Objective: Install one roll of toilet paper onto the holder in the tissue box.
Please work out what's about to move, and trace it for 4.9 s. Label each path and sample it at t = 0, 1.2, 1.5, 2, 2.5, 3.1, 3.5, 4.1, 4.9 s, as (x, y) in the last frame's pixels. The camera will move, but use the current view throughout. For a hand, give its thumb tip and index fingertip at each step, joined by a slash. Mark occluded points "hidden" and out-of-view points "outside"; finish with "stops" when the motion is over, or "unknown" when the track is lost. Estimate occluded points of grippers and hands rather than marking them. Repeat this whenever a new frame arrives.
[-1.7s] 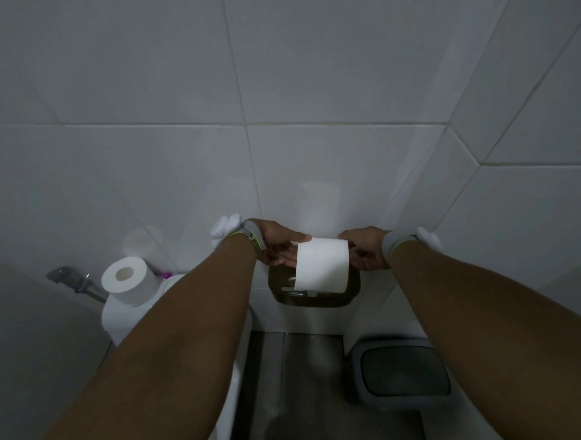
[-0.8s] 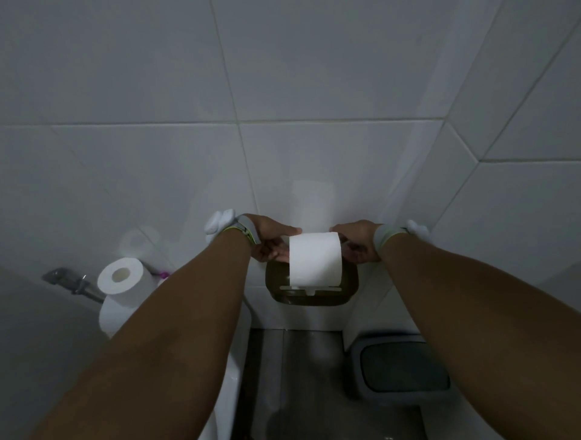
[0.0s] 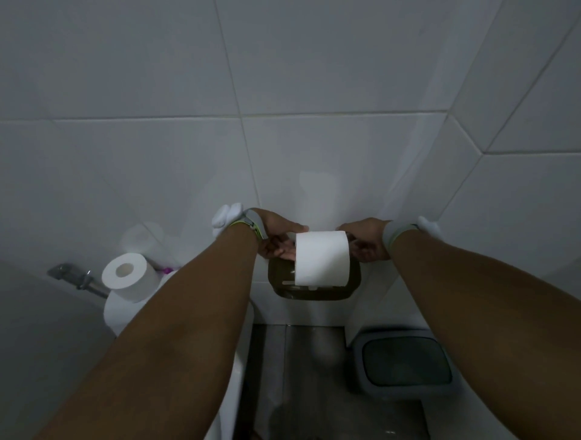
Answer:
white toilet paper roll: (322, 259) (322, 244) (322, 249) (327, 248) (327, 250) (326, 255) (321, 257) (314, 267) (320, 267)
left hand: (310, 230)/(297, 248) (311, 226)/(299, 241) (310, 227)/(298, 242) (314, 224)/(302, 241) (314, 226)/(301, 243) (313, 231)/(301, 246) (309, 239)/(301, 254) (298, 259)/(296, 268) (296, 246)/(294, 256)
right hand: (338, 236)/(350, 237) (342, 230)/(340, 236) (341, 230)/(341, 237) (347, 228)/(348, 235) (346, 229)/(349, 237) (344, 234)/(346, 242) (340, 240)/(339, 246) (330, 261)/(330, 262) (336, 246)/(336, 249)

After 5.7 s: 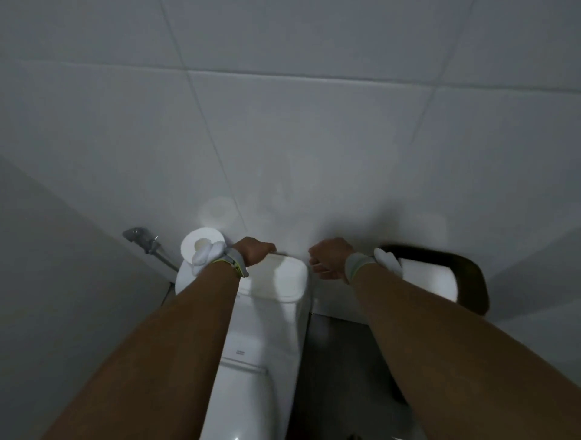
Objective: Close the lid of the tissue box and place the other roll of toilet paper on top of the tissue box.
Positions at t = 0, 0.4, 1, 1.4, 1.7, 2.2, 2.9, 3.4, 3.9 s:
white plastic tissue box lid: (274, 278) (268, 273) (270, 274) (279, 269) (300, 259) (390, 261) (435, 281) (430, 280) (425, 279)
left hand: (276, 248)/(267, 251) (264, 269)/(244, 263) (263, 265)/(247, 260) (261, 258)/(240, 248) (260, 248)/(250, 248) (335, 247)/(331, 247) (380, 259)/(383, 257) (380, 261)/(381, 256) (385, 262)/(378, 261)
right hand: (313, 254)/(310, 258) (295, 272)/(314, 264) (293, 275)/(307, 269) (312, 268)/(319, 265) (342, 257)/(344, 253) (445, 267)/(441, 268) (495, 288)/(485, 285) (489, 281)/(484, 281) (487, 278)/(489, 283)

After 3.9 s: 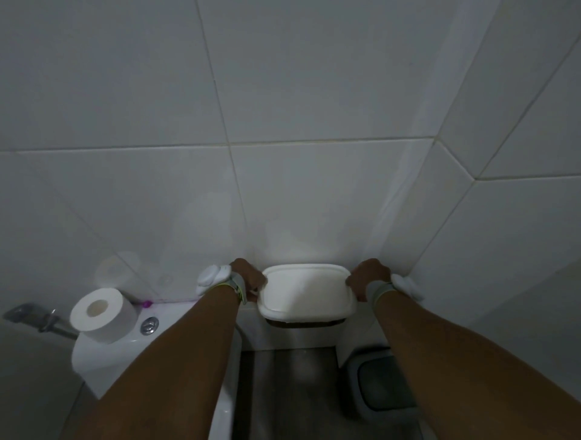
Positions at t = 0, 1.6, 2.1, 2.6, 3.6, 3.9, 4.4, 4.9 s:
right hand: (349, 280)/(355, 283) (352, 278)/(355, 282) (345, 282)/(352, 286) (347, 284)/(354, 286) (199, 271)/(216, 275) (124, 295)/(145, 297) (101, 306)/(123, 296) (93, 311)/(109, 311)

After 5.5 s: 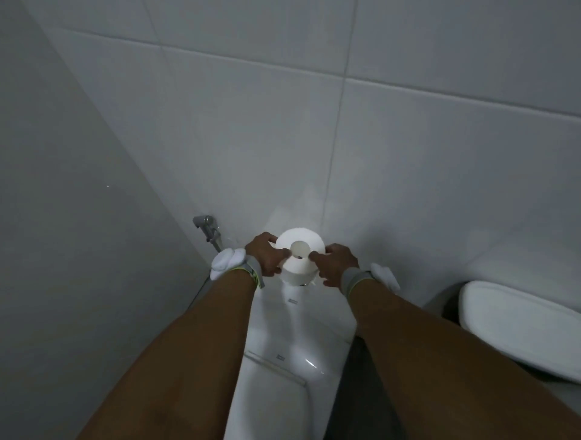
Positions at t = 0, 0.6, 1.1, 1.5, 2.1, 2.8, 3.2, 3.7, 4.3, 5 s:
white toilet paper roll: (300, 255) (443, 275) (569, 318) (562, 319) (557, 324) stops
left hand: (294, 251)/(284, 243) (449, 272)/(425, 257) outside/(560, 299) outside/(546, 301) outside/(555, 320) (500, 390)/(492, 388) (452, 355)/(441, 348) (457, 344)/(453, 332) (450, 345)/(451, 339) (450, 357)/(445, 347)
right hand: (308, 253)/(316, 255) (476, 284)/(473, 283) outside outside outside outside (508, 386)/(510, 379) (495, 360)/(496, 348) (492, 364)/(487, 356) (489, 375)/(484, 369)

